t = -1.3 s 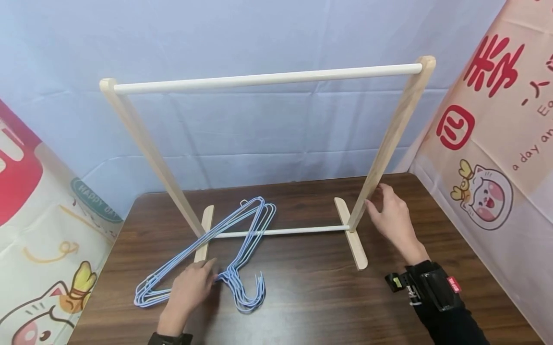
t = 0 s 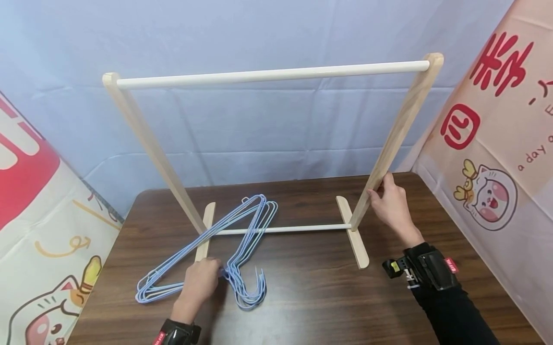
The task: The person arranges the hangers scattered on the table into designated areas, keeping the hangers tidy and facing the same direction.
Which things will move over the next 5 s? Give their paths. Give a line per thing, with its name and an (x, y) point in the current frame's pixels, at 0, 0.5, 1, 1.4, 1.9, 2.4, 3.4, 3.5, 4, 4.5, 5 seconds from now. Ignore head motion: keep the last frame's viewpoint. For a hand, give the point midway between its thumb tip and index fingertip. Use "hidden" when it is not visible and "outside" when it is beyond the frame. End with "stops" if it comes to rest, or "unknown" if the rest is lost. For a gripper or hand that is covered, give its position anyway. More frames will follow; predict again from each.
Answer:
blue wire hanger: (216, 255) (210, 252) (210, 250) (215, 247) (222, 242) (234, 229) (273, 200) (276, 197) (292, 181) (299, 168) (303, 163)
left hand: (225, 271) (227, 259) (224, 253) (226, 243) (228, 236) (240, 221) (283, 189) (285, 187) (303, 165) (311, 148) (314, 142)

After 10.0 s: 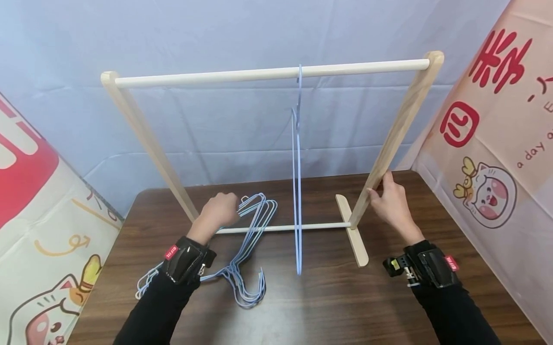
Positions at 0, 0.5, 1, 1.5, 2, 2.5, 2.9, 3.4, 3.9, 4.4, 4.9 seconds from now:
blue wire hanger: hidden (216, 255) (216, 255) (216, 255) (216, 253) (215, 252) (213, 249) (213, 245) (215, 243) (222, 241) (229, 234)
left hand: (239, 216) (232, 251) (226, 266) (226, 265) (227, 260) (229, 258) (229, 255) (229, 246) (230, 242) (232, 235) (239, 224)

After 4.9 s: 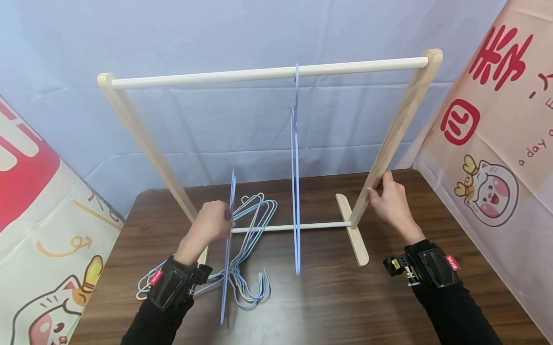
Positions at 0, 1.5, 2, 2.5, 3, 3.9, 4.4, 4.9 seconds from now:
blue wire hanger: (229, 234) (255, 198) (261, 188) (274, 176) (279, 169) (287, 166) (291, 168) (292, 168)
left hand: (238, 224) (263, 185) (270, 173) (279, 157) (282, 150) (292, 145) (296, 146) (299, 145)

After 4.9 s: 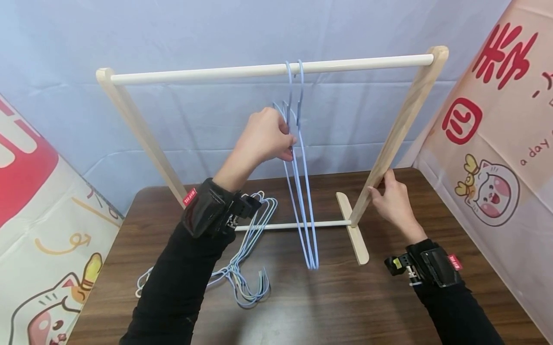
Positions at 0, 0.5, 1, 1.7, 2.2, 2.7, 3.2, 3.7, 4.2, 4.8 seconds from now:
left hand: (301, 143) (301, 143) (286, 142) (259, 169) (247, 199) (241, 229) (233, 255) (234, 270) stops

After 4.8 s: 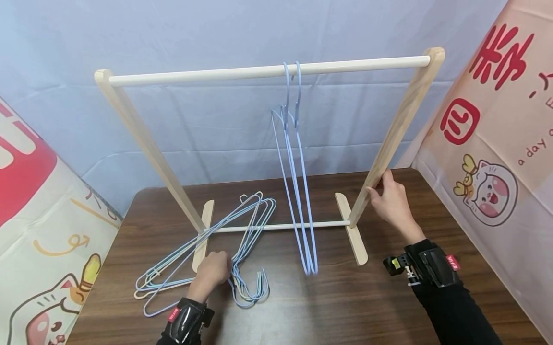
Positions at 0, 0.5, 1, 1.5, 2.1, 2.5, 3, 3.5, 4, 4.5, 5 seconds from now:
blue wire hanger: (216, 261) (215, 261) (214, 261) (213, 257) (211, 253) (210, 252) (210, 251) (211, 250) stops
left hand: (233, 271) (232, 271) (233, 269) (233, 262) (230, 254) (228, 247) (226, 243) (226, 241) (223, 240) (223, 238) (221, 236)

